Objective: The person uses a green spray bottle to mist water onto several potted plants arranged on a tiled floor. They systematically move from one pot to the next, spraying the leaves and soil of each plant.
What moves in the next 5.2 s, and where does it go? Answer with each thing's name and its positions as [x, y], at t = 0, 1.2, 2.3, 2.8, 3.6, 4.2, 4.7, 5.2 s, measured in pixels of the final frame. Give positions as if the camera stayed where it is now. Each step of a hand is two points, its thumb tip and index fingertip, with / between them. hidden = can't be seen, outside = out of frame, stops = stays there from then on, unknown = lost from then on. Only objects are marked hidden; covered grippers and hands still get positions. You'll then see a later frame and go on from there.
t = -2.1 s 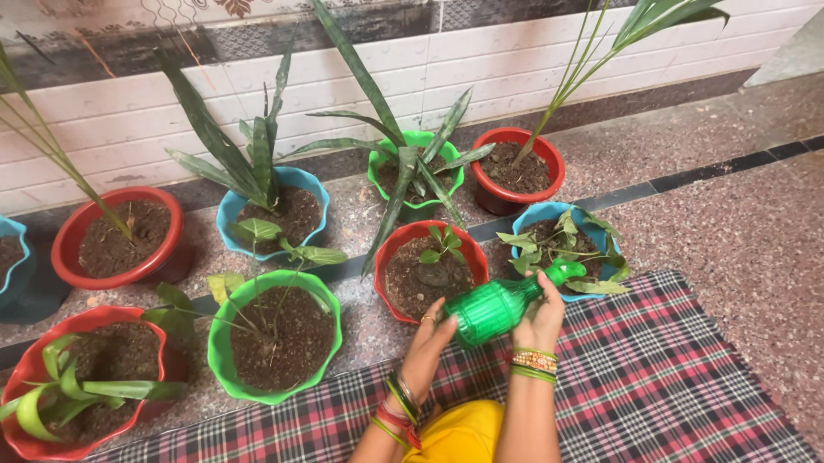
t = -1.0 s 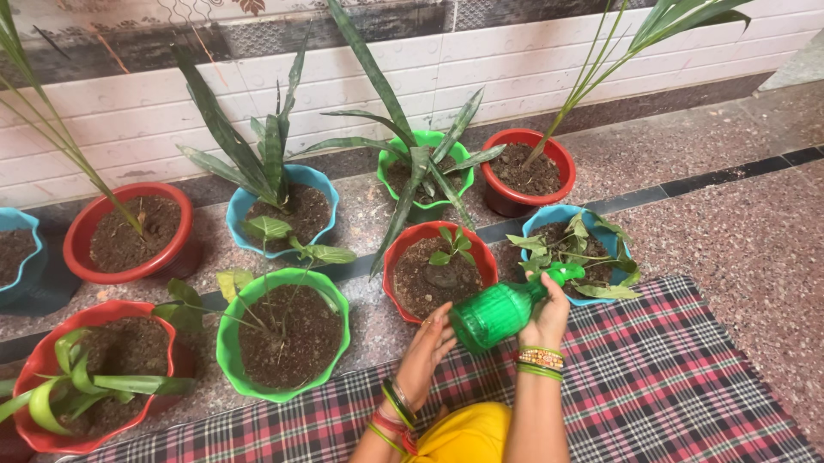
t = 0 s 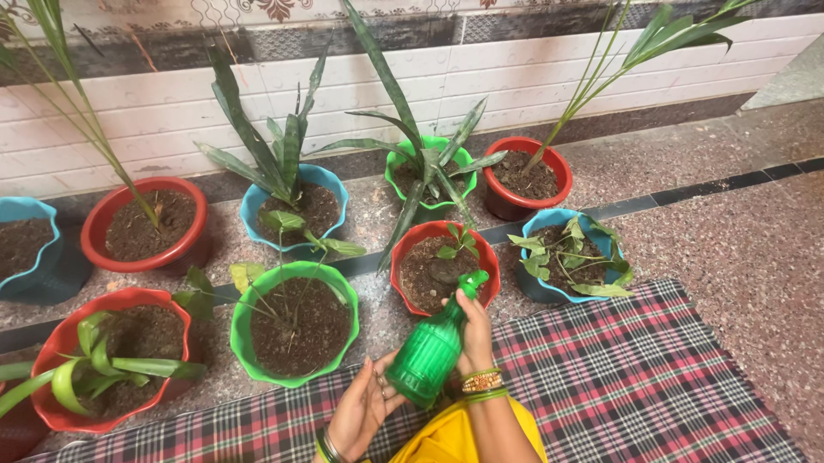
green spray bottle: [433, 347] [381, 403] [352, 416] [283, 411] [207, 415] [175, 449] [181, 453] [188, 454]
left hand: [365, 357]/[405, 351] [328, 427]/[371, 423] [291, 419]/[325, 415] [268, 421]/[295, 409] [176, 429]/[164, 407] [116, 423]/[130, 403] [129, 422]/[136, 409] [128, 427]/[119, 412]
right hand: [461, 291]/[456, 291] [362, 338]/[355, 342] [337, 352]/[328, 345] [239, 361]/[234, 354] [148, 378]/[150, 372] outside/[167, 379] outside/[213, 428] outside/[227, 429]

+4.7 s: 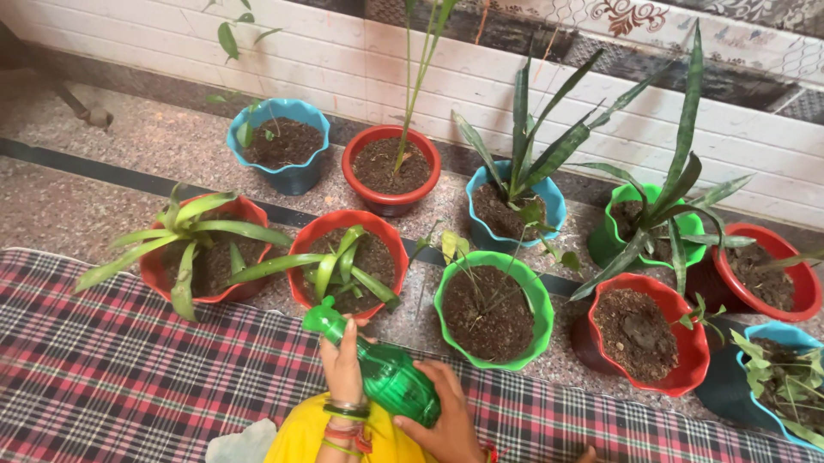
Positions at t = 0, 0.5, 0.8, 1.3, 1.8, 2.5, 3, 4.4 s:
green spray bottle: [382, 370] [385, 374] [384, 375] [383, 379] [419, 265] [427, 249] [437, 255] [620, 286]
left hand: [351, 322]/[351, 313] [349, 326]/[340, 309] [342, 327]/[335, 311] [340, 319]/[354, 319] [387, 207]/[396, 210] [406, 195]/[410, 199] [419, 197]/[417, 203] [642, 226]/[624, 228]
right hand: [397, 419]/[417, 364] [400, 426]/[421, 371] [399, 428]/[420, 373] [394, 440]/[419, 378] [426, 327]/[457, 271] [435, 307]/[464, 257] [446, 315]/[478, 264] [606, 332]/[645, 306]

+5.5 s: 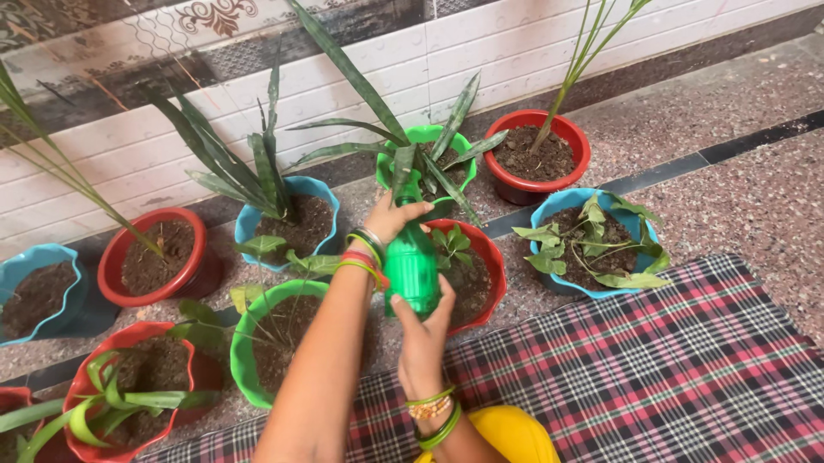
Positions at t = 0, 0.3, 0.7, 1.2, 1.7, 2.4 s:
green spray bottle: [409, 255] [381, 275] [395, 353] [400, 353] [396, 359] outside
left hand: [426, 208]/[418, 196] [402, 227]/[398, 219] [425, 306]/[420, 285] [437, 309]/[429, 291] [427, 316]/[415, 304] [309, 387]/[302, 371]
right hand: [396, 299]/[431, 272] [380, 325]/[406, 298] [378, 383]/[399, 357] [383, 387]/[400, 358] [381, 389]/[392, 362] outside/[311, 449]

